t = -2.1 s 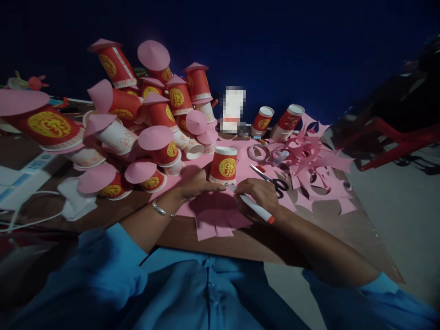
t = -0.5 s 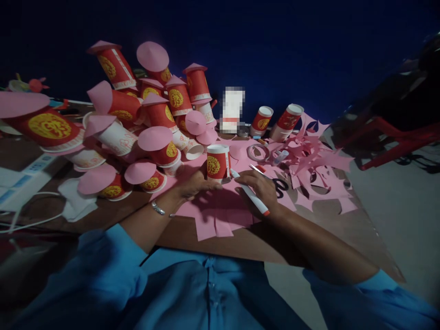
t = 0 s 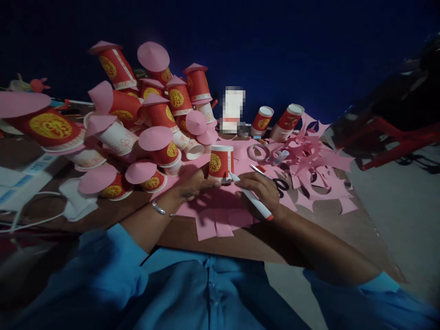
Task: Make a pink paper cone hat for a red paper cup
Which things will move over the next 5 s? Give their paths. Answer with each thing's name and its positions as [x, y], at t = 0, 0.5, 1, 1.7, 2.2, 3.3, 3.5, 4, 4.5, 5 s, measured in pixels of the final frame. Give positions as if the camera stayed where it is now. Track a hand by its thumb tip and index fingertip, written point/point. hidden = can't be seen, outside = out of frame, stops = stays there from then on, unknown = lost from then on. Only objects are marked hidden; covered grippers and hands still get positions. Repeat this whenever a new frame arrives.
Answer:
right hand: [236, 191]/[234, 185] [235, 195]/[231, 192] [235, 197]/[231, 195] [235, 195]/[233, 195] [233, 195]/[231, 196] [237, 189]/[234, 185] [236, 190]/[234, 186] [233, 194]/[232, 191] [235, 193]/[232, 189] [233, 194]/[232, 193]

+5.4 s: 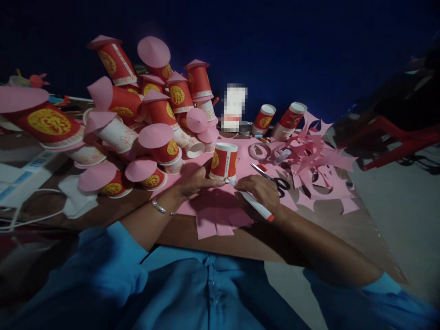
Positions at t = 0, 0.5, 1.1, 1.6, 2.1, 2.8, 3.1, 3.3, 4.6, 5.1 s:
left hand: [227, 185]/[231, 157] [228, 186]/[232, 158] [228, 184]/[231, 159] [228, 184]/[231, 162] [228, 185]/[231, 160] [228, 185]/[231, 159] [228, 186]/[230, 161] [228, 186]/[230, 161] [227, 183]/[228, 166] [226, 184]/[229, 166]

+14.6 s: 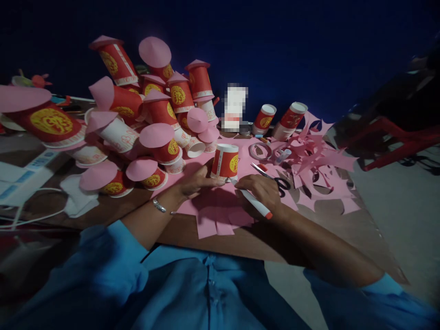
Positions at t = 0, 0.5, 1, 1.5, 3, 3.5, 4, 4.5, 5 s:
left hand: [226, 185]/[231, 162] [226, 185]/[231, 162] [226, 184]/[230, 161] [227, 183]/[229, 168] [226, 182]/[230, 159] [227, 184]/[229, 162] [226, 183]/[229, 162] [222, 176]/[228, 167] [226, 177]/[227, 163]
right hand: [236, 189]/[234, 189] [238, 187]/[236, 188] [238, 188]/[235, 189] [238, 188]/[236, 190] [238, 189]/[235, 191] [236, 188]/[234, 190] [237, 190]/[235, 193] [239, 185]/[237, 180] [236, 188]/[234, 183]

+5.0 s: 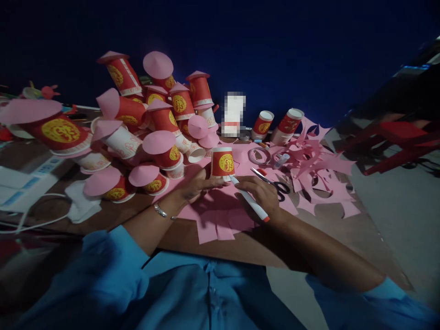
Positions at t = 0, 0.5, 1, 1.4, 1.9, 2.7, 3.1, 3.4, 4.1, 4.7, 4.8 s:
white marker with red end: [250, 200] [248, 201] [254, 204] stops
right hand: [236, 193]/[233, 187] [236, 196]/[232, 189] [239, 195]/[238, 194] [238, 196]/[236, 196] [238, 195]/[236, 197] [238, 195]/[235, 196] [239, 197]/[238, 199] [239, 194]/[237, 198] stops

